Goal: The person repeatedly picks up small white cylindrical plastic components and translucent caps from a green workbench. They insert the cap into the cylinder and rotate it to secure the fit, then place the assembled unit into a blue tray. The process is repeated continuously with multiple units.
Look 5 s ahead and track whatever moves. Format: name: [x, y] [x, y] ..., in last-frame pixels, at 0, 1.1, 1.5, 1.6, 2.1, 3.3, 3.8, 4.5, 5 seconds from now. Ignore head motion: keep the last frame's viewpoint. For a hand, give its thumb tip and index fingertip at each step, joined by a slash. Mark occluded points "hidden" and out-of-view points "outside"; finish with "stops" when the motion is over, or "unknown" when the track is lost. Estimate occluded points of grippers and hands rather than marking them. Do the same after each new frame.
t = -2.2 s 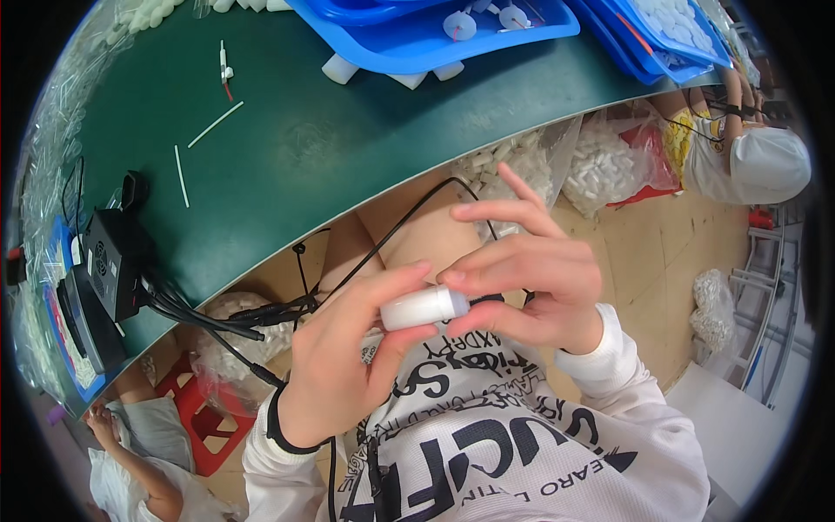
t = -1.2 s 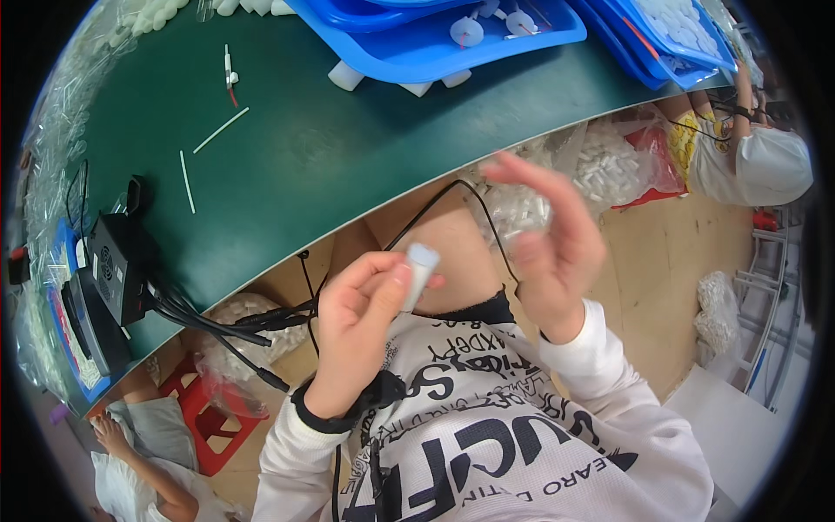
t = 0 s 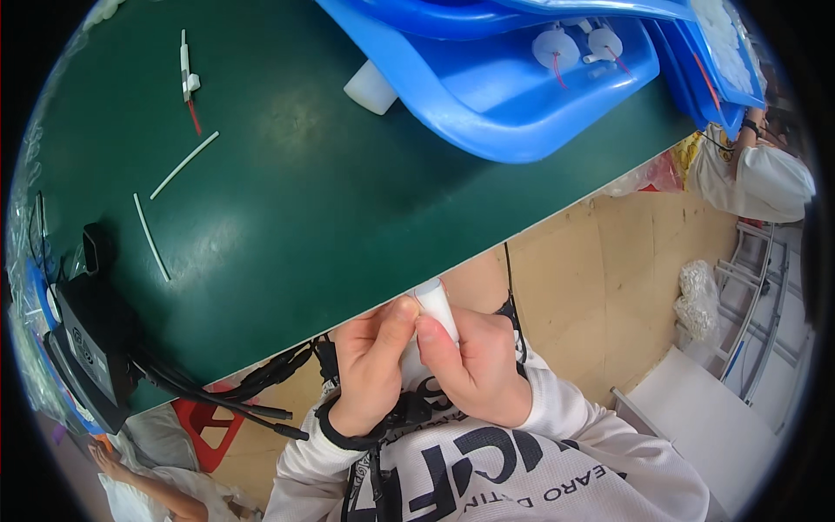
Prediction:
capped white cylinder assembly: [434, 307] [423, 321] [438, 405] [445, 418] [463, 440] [471, 433] [457, 430] [448, 411] [445, 408]
left hand: [391, 304]/[413, 264] [416, 343]/[434, 290] [453, 403]/[428, 372] [458, 413]/[435, 388] [476, 437]/[464, 418] [448, 435]/[459, 427] [437, 426]/[442, 437] [454, 419]/[457, 376] [451, 411]/[447, 379]
right hand: [416, 326]/[419, 331] [443, 356]/[445, 341] [493, 404]/[478, 377] [494, 424]/[480, 399] [514, 438]/[503, 425] [493, 442]/[487, 419] [474, 441]/[476, 431] [468, 410]/[478, 405] [478, 420]/[465, 409]

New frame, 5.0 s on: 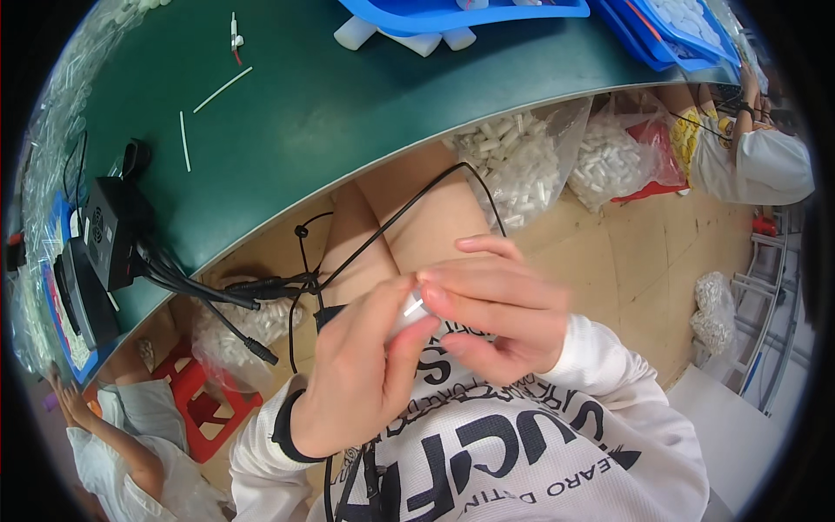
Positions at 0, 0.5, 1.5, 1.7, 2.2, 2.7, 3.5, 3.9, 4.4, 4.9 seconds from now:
capped white cylinder assembly: [412, 311] [421, 307] [442, 219] [496, 157] hidden hidden hidden hidden hidden hidden
translucent cap with wired stem: hidden hidden outside outside outside outside outside hidden hidden [719, 80]
left hand: [423, 327]/[416, 280] [438, 312]/[421, 267] [424, 249]/[405, 216] [381, 341]/[362, 252] [67, 166]/[65, 164] [88, 135]/[80, 139] [138, 29]/[126, 43] outside outside [382, 251]/[226, 260]
right hand: [449, 333]/[427, 294] [466, 343]/[431, 273] [455, 229]/[470, 194] [514, 159]/[513, 140] [514, 129]/[518, 118] [561, 210]/[560, 200] outside outside unknown

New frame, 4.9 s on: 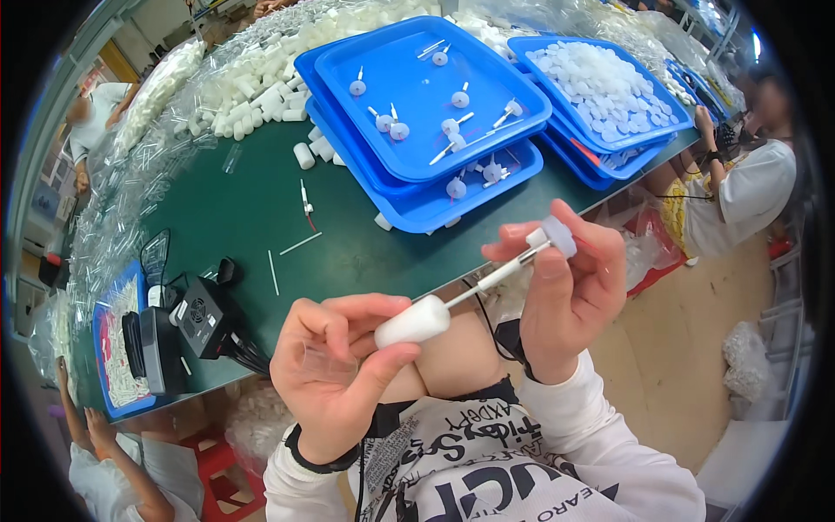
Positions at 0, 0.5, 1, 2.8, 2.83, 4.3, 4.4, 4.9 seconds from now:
white cylinder: [412, 324] [410, 341] [399, 358] [460, 339] [465, 330] [446, 336] [450, 330] [434, 365]
translucent cap with wired stem: [555, 238] [514, 296] [495, 334] [497, 332] [502, 326] [484, 323] [482, 322] [465, 351]
clear plastic tube: [320, 358] [322, 364] [335, 399] [395, 375] [396, 369] [431, 340] [439, 333] [428, 367]
left hand: [405, 345]/[344, 343] [396, 343]/[351, 348] [427, 369]/[364, 375] [448, 357]/[408, 362] [446, 352]/[409, 355] [437, 355]/[431, 323] [432, 357]/[426, 320] [436, 385]/[420, 347]
right hand: [514, 260]/[541, 212] [487, 311]/[514, 273] [488, 357]/[501, 324] [477, 353]/[477, 313] [474, 349]/[474, 312] [464, 339]/[466, 318] [473, 332]/[475, 306] [470, 365]/[469, 337]

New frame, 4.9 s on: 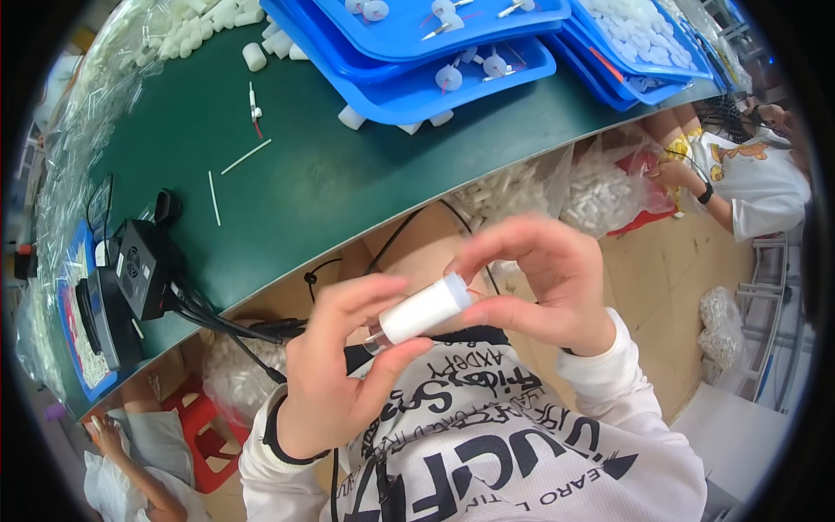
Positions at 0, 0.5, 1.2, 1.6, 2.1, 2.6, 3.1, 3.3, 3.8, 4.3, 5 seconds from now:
white cylinder: [419, 312] [413, 341] [439, 321] [434, 335] [438, 342] [383, 271] [399, 266] [402, 274] [399, 270] [389, 257] [399, 272]
translucent cap with wired stem: [458, 291] [453, 328] [451, 292] [452, 318] [451, 331] [375, 244] [388, 249] [392, 258] [390, 255] [377, 246] [390, 260]
clear plastic tube: [411, 316] [408, 344] [439, 321] [434, 335] [438, 342] [383, 271] [399, 266] [402, 274] [399, 270] [389, 257] [399, 272]
left hand: [422, 339]/[399, 287] [433, 362]/[408, 324] [429, 329]/[450, 322] [444, 346]/[442, 347] [444, 352]/[436, 361] [374, 260]/[408, 259] [374, 257]/[414, 261] [373, 261]/[417, 264] [368, 259]/[414, 262] [367, 249]/[412, 258] [376, 263]/[406, 257]
right hand: [467, 312]/[466, 274] [461, 345]/[466, 314] [479, 292]/[462, 262] [458, 334]/[461, 301] [459, 341]/[465, 312] [444, 263]/[442, 272] [396, 278]/[389, 287] [391, 282]/[396, 299] [388, 279]/[388, 304] [393, 261]/[391, 308] [401, 275]/[394, 311]

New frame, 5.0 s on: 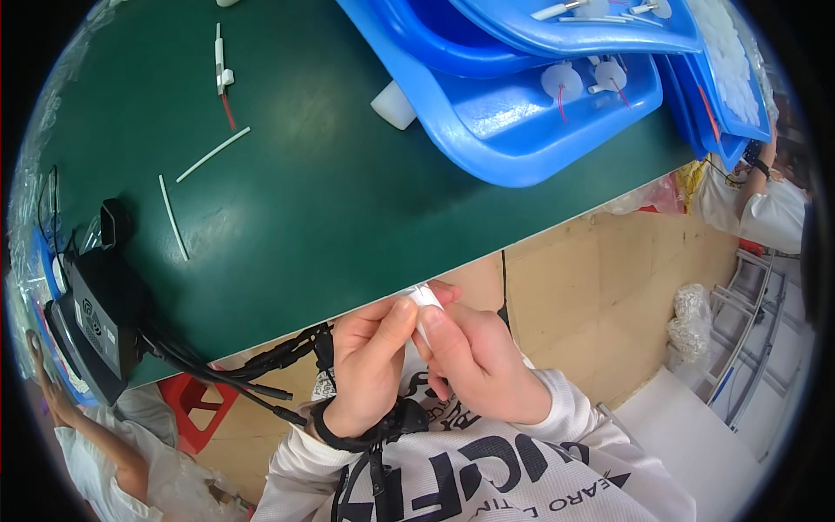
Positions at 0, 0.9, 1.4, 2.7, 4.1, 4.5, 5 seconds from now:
white cylinder: [427, 305] [412, 299] [417, 298] [451, 453] [457, 418] [452, 407] [444, 413]
translucent cap with wired stem: [416, 288] [400, 279] [406, 276] [491, 440] [504, 402] [501, 395] [491, 403]
clear plastic tube: [427, 305] [412, 299] [417, 298] [451, 453] [457, 418] [452, 407] [444, 413]
left hand: [401, 299]/[436, 286] [399, 299]/[425, 280] [399, 295]/[430, 278] [479, 456]/[448, 433] [449, 417]/[409, 431] [444, 408]/[395, 410] [442, 413]/[393, 416]
right hand: [431, 314]/[414, 343] [425, 305]/[406, 338] [421, 307]/[404, 330] [509, 437]/[496, 448] [512, 396]/[518, 405] [495, 411]/[509, 394] [473, 430]/[498, 395]

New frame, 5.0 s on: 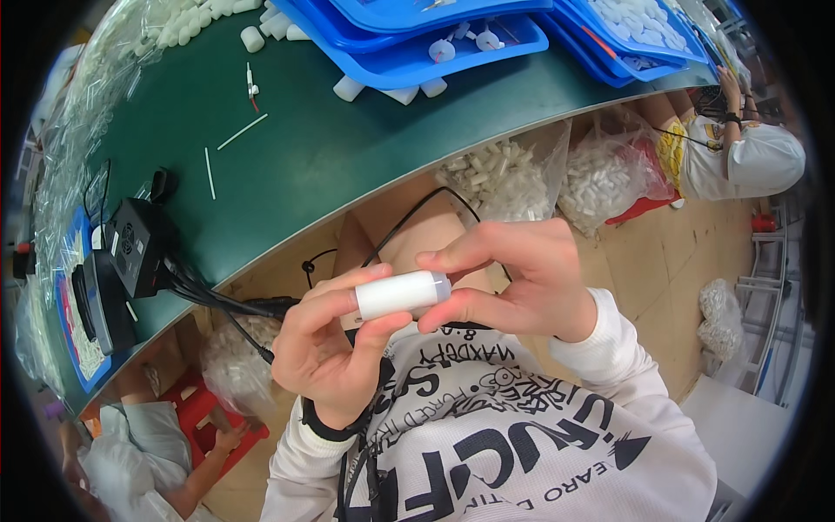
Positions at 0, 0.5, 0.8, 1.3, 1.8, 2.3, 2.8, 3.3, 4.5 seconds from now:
white cylinder: [395, 295] [384, 251] [455, 230] hidden hidden hidden hidden hidden hidden
translucent cap with wired stem: [441, 286] [425, 258] [488, 227] hidden hidden hidden hidden hidden hidden
clear plastic tube: [395, 295] [384, 251] [455, 230] hidden hidden hidden hidden hidden hidden
white cylinder: hidden hidden hidden hidden hidden hidden [156, 43] [180, 155] [344, 152]
translucent cap with wired stem: hidden hidden outside outside outside outside outside outside [472, 125]
clear plastic tube: hidden hidden hidden hidden hidden hidden hidden [94, 222] [265, 212]
left hand: [401, 311]/[347, 294] [381, 271]/[346, 251] [416, 304]/[395, 252] [129, 78]/[136, 78] [141, 93]/[130, 94] [192, 38]/[167, 44] [162, 35]/[145, 39] [192, 178]/[123, 187] [340, 183]/[296, 191]
right hand: [428, 319]/[443, 270] [414, 280]/[426, 240] [476, 239]/[481, 211] [498, 161]/[504, 156] [516, 214]/[522, 206] [533, 195]/[535, 188] outside outside [507, 132]/[471, 76]

